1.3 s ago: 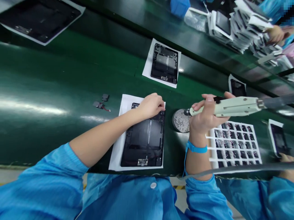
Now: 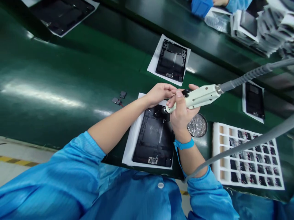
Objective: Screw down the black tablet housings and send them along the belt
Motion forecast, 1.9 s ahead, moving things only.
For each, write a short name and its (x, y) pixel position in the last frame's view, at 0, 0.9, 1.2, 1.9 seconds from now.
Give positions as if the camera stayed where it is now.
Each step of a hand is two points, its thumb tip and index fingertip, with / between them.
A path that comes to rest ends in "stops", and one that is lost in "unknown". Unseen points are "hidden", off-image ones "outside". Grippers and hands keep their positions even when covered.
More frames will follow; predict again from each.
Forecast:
pale green electric screwdriver: (198, 97) (234, 106) (233, 107) (216, 102)
left hand: (175, 94)/(178, 96) (177, 119)/(178, 118) (176, 119)/(174, 118) (175, 106)/(181, 103)
right hand: (178, 91)/(186, 86) (210, 97)/(222, 94) (209, 97)/(220, 94) (197, 96)/(208, 93)

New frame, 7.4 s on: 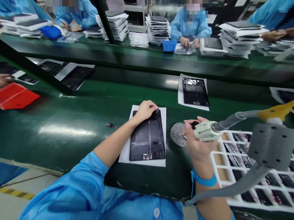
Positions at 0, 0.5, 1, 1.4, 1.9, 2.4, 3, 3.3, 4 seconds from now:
pale green electric screwdriver: (209, 129) (214, 127) (211, 123) (211, 124) (188, 95) (179, 96) (197, 98) (215, 124) (215, 120)
left hand: (156, 108)/(157, 110) (158, 109)/(158, 112) (162, 113)/(162, 115) stops

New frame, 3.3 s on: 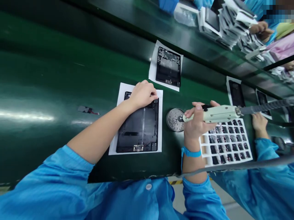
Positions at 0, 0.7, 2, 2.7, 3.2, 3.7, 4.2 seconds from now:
pale green electric screwdriver: (218, 114) (223, 111) (180, 80) (193, 80) (192, 80) (191, 80) (186, 80)
left hand: (156, 96)/(155, 97) (156, 96)/(155, 98) (152, 96)/(154, 97) (157, 101)/(157, 102) (157, 101)/(157, 102) (156, 100)/(156, 102) (148, 94)/(158, 92)
right hand: (199, 106)/(210, 104) (200, 100)/(213, 97) (164, 75)/(174, 72) (176, 73)/(184, 70) (176, 74)/(184, 71) (174, 75)/(183, 71) (170, 76)/(179, 72)

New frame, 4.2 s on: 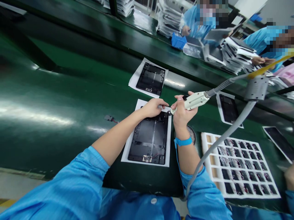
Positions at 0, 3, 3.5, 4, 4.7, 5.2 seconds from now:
pale green electric screwdriver: (194, 101) hidden (221, 143) (220, 141) (220, 140) (217, 135)
black tablet housing on white sheet: (151, 79) (132, 73) (147, 142) stops
left hand: (159, 109)/(168, 108) (125, 76)/(122, 73) (137, 154)/(135, 148) (108, 119)/(113, 118) (120, 116)/(113, 116) (110, 119)/(107, 116)

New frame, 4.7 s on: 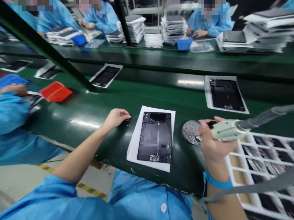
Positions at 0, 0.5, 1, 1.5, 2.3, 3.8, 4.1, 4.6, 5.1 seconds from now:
pale green electric screwdriver: (226, 130) (224, 126) (223, 126) (233, 131) (192, 93) (231, 121) (230, 121) (229, 121) (228, 121)
left hand: (134, 117)/(130, 117) (126, 119)/(125, 117) (130, 116)/(129, 116) (168, 111)/(168, 113) (172, 113)/(171, 114) stops
right hand: (202, 123)/(213, 119) (201, 121)/(212, 118) (200, 120)/(209, 117) (208, 123)/(221, 119) (176, 93)/(186, 89) (209, 115)/(219, 113) (208, 116)/(219, 114) stops

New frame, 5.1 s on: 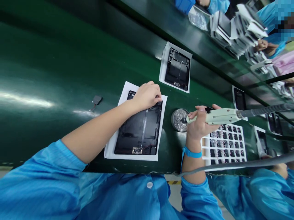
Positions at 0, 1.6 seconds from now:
pale green electric screwdriver: (221, 116) (169, 80)
left hand: (161, 98)/(159, 100) (156, 95)/(156, 95)
right hand: (203, 108)/(212, 107) (158, 88)/(169, 78)

